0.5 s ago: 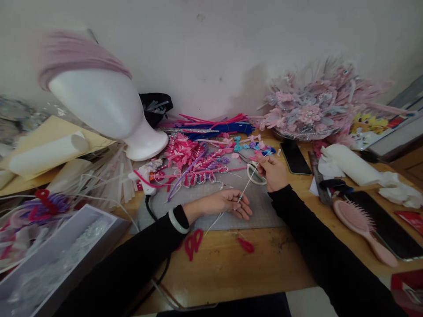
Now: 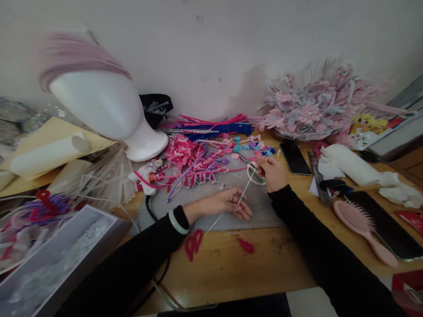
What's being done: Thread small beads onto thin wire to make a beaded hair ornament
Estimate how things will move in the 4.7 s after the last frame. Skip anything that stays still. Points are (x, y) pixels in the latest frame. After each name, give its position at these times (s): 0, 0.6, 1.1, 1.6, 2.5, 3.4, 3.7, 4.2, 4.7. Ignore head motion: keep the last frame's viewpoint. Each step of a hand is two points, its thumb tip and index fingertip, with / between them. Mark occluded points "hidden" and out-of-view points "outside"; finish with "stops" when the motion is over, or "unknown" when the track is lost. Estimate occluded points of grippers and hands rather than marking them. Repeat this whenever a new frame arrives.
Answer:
thin pale craft wire: (247, 185) (246, 186) (235, 181) (234, 177) (234, 169) (236, 171) (233, 171) (234, 177) (233, 175)
left hand: (245, 210)/(246, 201) (247, 207)/(249, 198) (243, 194)/(248, 181) (234, 185)/(238, 174) unknown
right hand: (256, 157)/(261, 166) (254, 159)/(259, 168) (235, 184)/(240, 188) (234, 186)/(239, 189) (256, 158)/(260, 166) (239, 169)/(245, 177) (237, 171)/(244, 179) (234, 175)/(239, 183) (237, 179)/(234, 174)

